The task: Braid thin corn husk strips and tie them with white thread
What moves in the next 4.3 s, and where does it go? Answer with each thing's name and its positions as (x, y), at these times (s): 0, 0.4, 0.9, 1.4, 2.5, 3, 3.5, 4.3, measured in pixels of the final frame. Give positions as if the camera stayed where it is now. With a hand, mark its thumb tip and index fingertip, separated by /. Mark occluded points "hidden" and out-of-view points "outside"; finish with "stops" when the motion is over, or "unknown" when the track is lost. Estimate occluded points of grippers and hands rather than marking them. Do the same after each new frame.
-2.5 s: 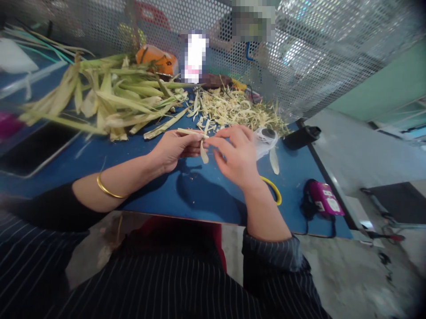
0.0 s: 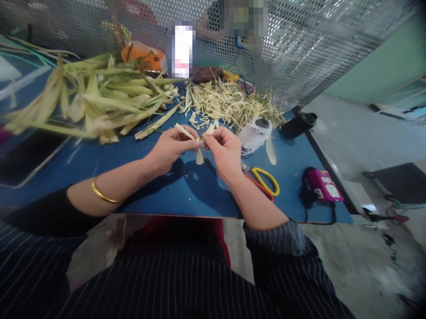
braided corn husk strips: (200, 142) (198, 141) (196, 143) (193, 144) (192, 142) (192, 143) (195, 140) (190, 144)
left hand: (205, 145)/(197, 142) (204, 142)/(197, 140) (201, 143)/(198, 145) (199, 142)/(195, 141) (198, 143)/(194, 141) (197, 144)/(192, 142) (200, 148)/(199, 148) (197, 144)/(194, 143)
right hand: (204, 134)/(210, 142) (204, 134)/(210, 142) (201, 139)/(202, 135) (205, 140)/(198, 140) (209, 136)/(203, 133) (201, 141)/(197, 144) (201, 144)/(203, 149) (205, 145)/(189, 140)

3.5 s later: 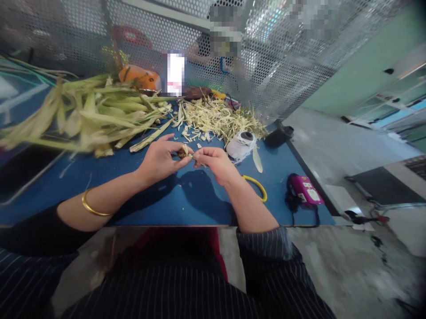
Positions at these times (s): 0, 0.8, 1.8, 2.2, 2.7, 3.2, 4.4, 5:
braided corn husk strips: (187, 152) (182, 156) (188, 156) (187, 154) (186, 152) (176, 144) (168, 140) (183, 152)
white thread: hidden hidden hidden hidden hidden (208, 156) (190, 139) (192, 147)
left hand: (192, 159)/(191, 160) (189, 156)/(186, 155) (192, 158)/(189, 153) (192, 156)/(188, 157) (191, 155)/(189, 156) (182, 145)/(179, 145) (174, 136)/(170, 137) (189, 150)/(187, 153)
right hand: (193, 156)/(195, 160) (197, 156)/(182, 152) (194, 153)/(195, 158) (194, 153)/(195, 156) (194, 151)/(199, 159) (228, 141)/(225, 143) (195, 144)/(195, 146) (191, 145)/(196, 148)

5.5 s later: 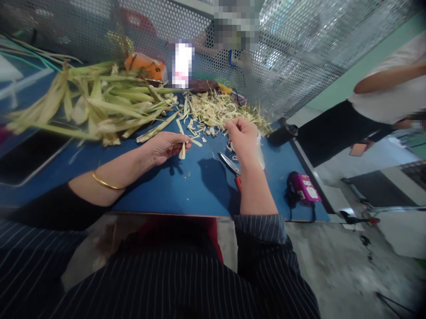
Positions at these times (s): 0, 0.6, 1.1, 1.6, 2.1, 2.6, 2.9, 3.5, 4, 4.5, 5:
braided corn husk strips: (185, 140) (194, 147) (178, 133) (194, 147) (184, 134) (186, 140) (194, 151) (192, 145) (182, 130) (192, 148) (192, 145)
white thread: (216, 132) (208, 137) (213, 127) (200, 139) (199, 141) (198, 142) (197, 143) (202, 159) (188, 144) (197, 139) (198, 151)
left hand: (192, 139)/(190, 141) (200, 147)/(198, 149) (179, 129)/(176, 129) (201, 144)/(201, 147) (189, 133)/(185, 133) (191, 141)/(189, 141) (199, 153)/(196, 154) (197, 146)/(197, 138) (185, 131)/(186, 130) (196, 155)/(193, 148) (198, 146)/(197, 145)
right hand: (227, 123)/(227, 131) (213, 127)/(216, 136) (228, 118)/(229, 129) (200, 133)/(202, 141) (200, 139)/(204, 145) (193, 144)/(191, 149) (199, 139)/(201, 143) (191, 142)/(197, 147) (190, 145)/(190, 153) (200, 136)/(200, 144) (190, 144)/(196, 150)

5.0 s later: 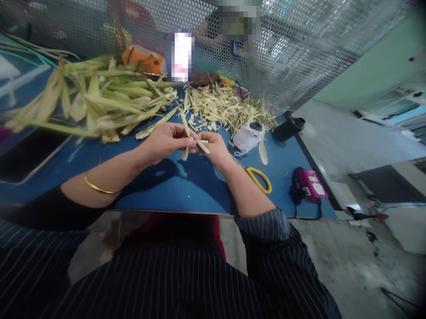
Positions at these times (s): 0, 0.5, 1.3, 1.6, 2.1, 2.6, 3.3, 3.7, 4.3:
braided corn husk strips: (192, 141) (179, 129) (192, 144) (196, 151) (185, 126) (195, 149) (184, 132) (193, 140) (186, 135)
white thread: (199, 147) (185, 139) (195, 140) (198, 141) (189, 138) (197, 137) (189, 137) stops
left hand: (198, 142)/(197, 140) (185, 129)/(184, 128) (196, 149)/(192, 145) (196, 155)/(196, 148) (187, 131)/(188, 130) (197, 153)/(193, 147) (185, 136)/(182, 132) (194, 143)/(190, 137) (185, 140)/(184, 136)
right hand: (190, 140)/(196, 146) (188, 144)/(190, 153) (197, 137)/(197, 142) (198, 135)/(201, 140) (189, 141)/(193, 147) (197, 133)/(201, 140) (193, 139)/(192, 148) (193, 135)/(198, 142) (195, 139)/(197, 149)

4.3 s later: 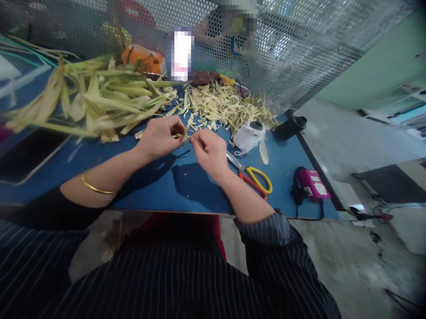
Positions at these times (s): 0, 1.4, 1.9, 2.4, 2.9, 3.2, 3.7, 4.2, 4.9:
braided corn husk strips: (185, 135) (187, 133) (192, 133) (187, 135) (189, 131) (183, 127) (194, 143) (184, 126) (190, 131)
left hand: (185, 140)/(183, 136) (189, 140)/(191, 139) (192, 137)/(187, 129) (190, 142)/(186, 138) (190, 134)/(184, 129) (184, 132)/(180, 129) (195, 148)/(192, 142) (186, 131)/(180, 128) (191, 134)/(187, 130)

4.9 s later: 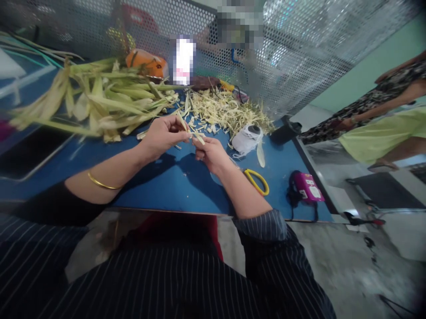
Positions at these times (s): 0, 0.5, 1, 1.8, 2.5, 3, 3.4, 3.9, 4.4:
braided corn husk strips: (191, 133) (188, 136) (191, 135) (189, 140) (192, 137) (189, 130) (188, 130) (191, 148) (192, 144)
left hand: (192, 136)/(188, 132) (190, 143)/(187, 138) (192, 138)/(185, 132) (189, 145)/(188, 138) (193, 142)/(190, 130) (189, 135)/(186, 129) (187, 135)/(186, 131) (193, 153)/(190, 151) (194, 146)/(192, 140)

